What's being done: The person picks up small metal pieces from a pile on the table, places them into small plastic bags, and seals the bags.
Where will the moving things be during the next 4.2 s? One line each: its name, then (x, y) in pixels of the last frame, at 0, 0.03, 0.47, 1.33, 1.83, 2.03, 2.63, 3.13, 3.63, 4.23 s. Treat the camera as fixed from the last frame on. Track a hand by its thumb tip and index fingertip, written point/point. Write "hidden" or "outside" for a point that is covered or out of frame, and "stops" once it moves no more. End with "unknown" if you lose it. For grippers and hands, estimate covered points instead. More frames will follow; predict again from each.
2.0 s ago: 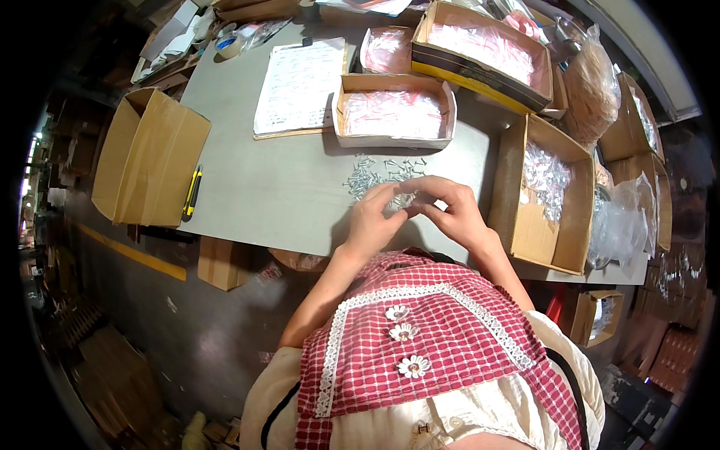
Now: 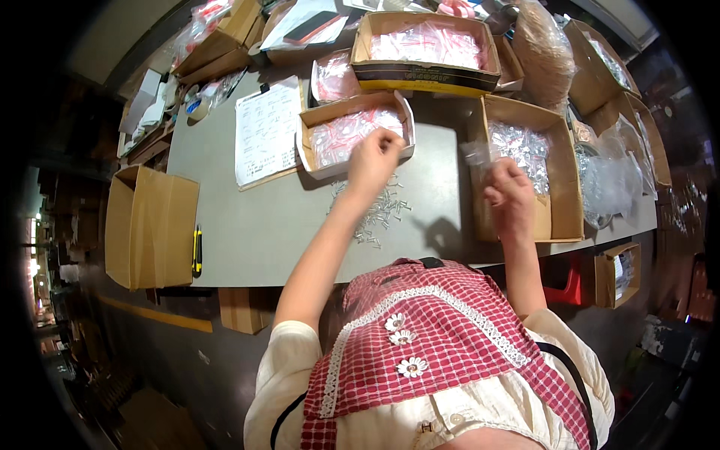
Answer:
small clear plastic bag: hidden hidden hidden (400, 203) (408, 218) (403, 220) (405, 229) (400, 211) (395, 212) (374, 214)
left hand: (400, 143)/(391, 145) (393, 134)/(380, 135) (364, 137)/(360, 138) (397, 192)/(395, 187) (405, 217)/(404, 212) (399, 216)/(397, 214) (404, 221)/(404, 230) (400, 218)/(398, 198) (394, 226)/(389, 206) (382, 219)/(373, 205)
right hand: (497, 169)/(491, 170) (511, 164)/(504, 164) (452, 211)/(463, 204) (409, 195)/(408, 187) (407, 230)/(419, 230) (407, 233)/(423, 231) (409, 227)/(418, 234) (412, 208)/(422, 208) (397, 214)/(398, 200) (396, 200)/(392, 191)

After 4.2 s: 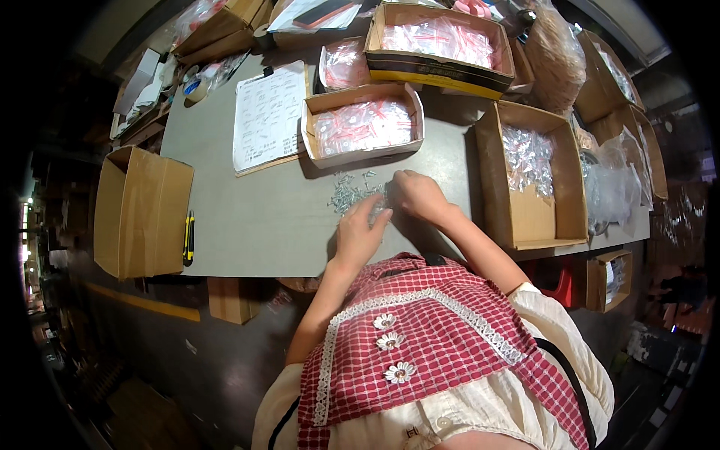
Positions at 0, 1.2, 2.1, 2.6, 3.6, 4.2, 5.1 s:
small clear plastic bag: (379, 207) (386, 206) (392, 205) (394, 207) (439, 182) hidden hidden
left hand: (387, 212)/(378, 197) (394, 211)/(386, 193) (392, 210)/(388, 192) (382, 204)/(382, 202) (421, 165)/(418, 169) (362, 118)/(359, 124) (408, 196)/(408, 187)
right hand: (400, 193)/(396, 184) (416, 198)/(416, 193) (405, 202)/(402, 194) (405, 205)/(404, 194) (457, 175)/(456, 184) (452, 186)/(448, 180) (419, 201)/(419, 203)

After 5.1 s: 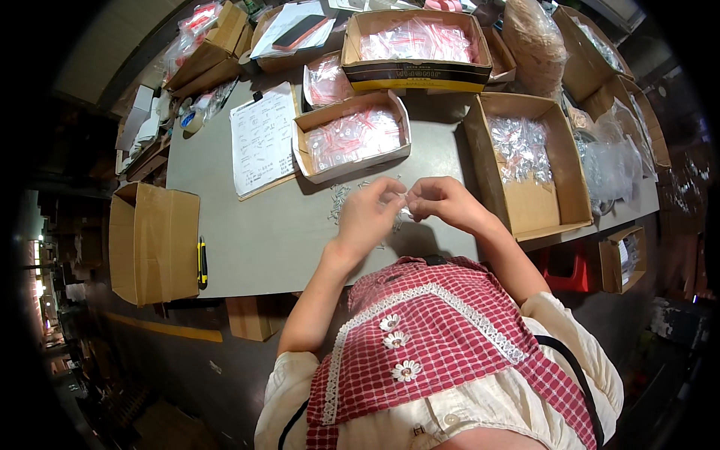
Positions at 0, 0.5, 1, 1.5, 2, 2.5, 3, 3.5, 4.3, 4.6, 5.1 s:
small clear plastic bag: (405, 208) (400, 214) (409, 225) (400, 213) (364, 213) (376, 212) (388, 212) (393, 213) (396, 210) (406, 214) (500, 156)
left hand: (400, 201)/(400, 193) (397, 200)/(393, 198) (407, 219)/(408, 226) (405, 221)/(401, 198) (372, 217)/(359, 200) (382, 218)/(369, 202) (390, 222)/(380, 201) (393, 222)/(389, 203) (390, 204)/(389, 204) (400, 204)/(399, 208) (410, 135)/(405, 136)
right hand: (412, 204)/(413, 206) (409, 217)/(421, 219) (412, 223)/(422, 230) (407, 208)/(416, 214) (390, 216)/(381, 197) (411, 190)/(399, 189) (405, 210)/(392, 199) (412, 213)/(391, 199) (403, 208)/(400, 197) (412, 203)/(412, 208) (523, 161)/(515, 162)

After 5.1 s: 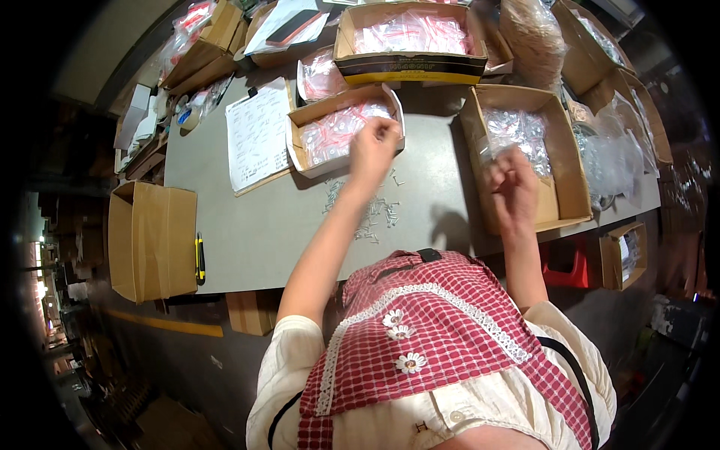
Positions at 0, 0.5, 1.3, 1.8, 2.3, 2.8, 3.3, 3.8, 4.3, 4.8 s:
small clear plastic bag: hidden hidden (391, 179) (396, 214) (403, 216) (399, 226) (401, 226) (393, 210) (375, 210) (382, 213)
left hand: (400, 129)/(396, 130) (354, 122)/(352, 122) (390, 180)/(379, 170) (394, 202)/(390, 187) (403, 215)/(398, 216) (395, 217)/(398, 226) (398, 219)/(400, 226) (399, 218)/(392, 196) (386, 212)/(374, 199) (394, 216)/(383, 203)
right hand: (516, 153)/(508, 155) (442, 179)/(436, 181) (402, 181)/(399, 164) (409, 212)/(409, 213) (401, 226)/(414, 224) (403, 220)/(407, 230) (406, 218)/(409, 227) (399, 205)/(406, 212) (410, 192)/(397, 181) (418, 205)/(420, 198)

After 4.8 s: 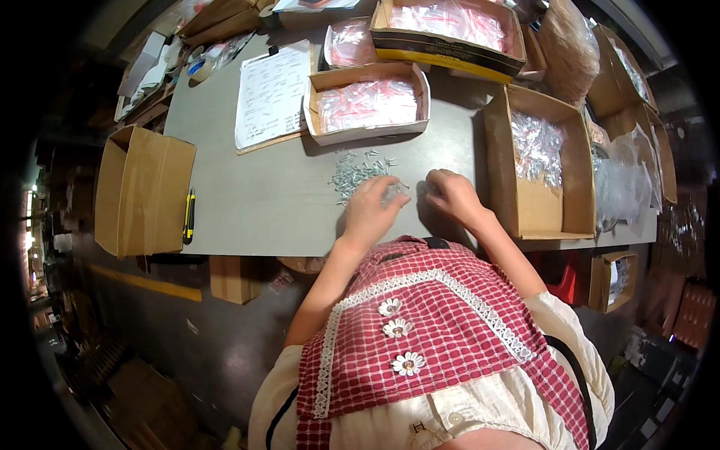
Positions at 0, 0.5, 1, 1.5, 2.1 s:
small clear plastic bag: (394, 192) (398, 190) (399, 190) (406, 201) (408, 204)
left hand: (406, 198)/(396, 182) (408, 198)/(398, 179) (401, 199)/(398, 179) (400, 192)/(398, 191) (402, 193)/(401, 197)
right hand: (429, 192)/(433, 185) (427, 192)/(423, 178) (411, 185)/(411, 180) (412, 197)/(413, 190) (415, 198)/(415, 201)

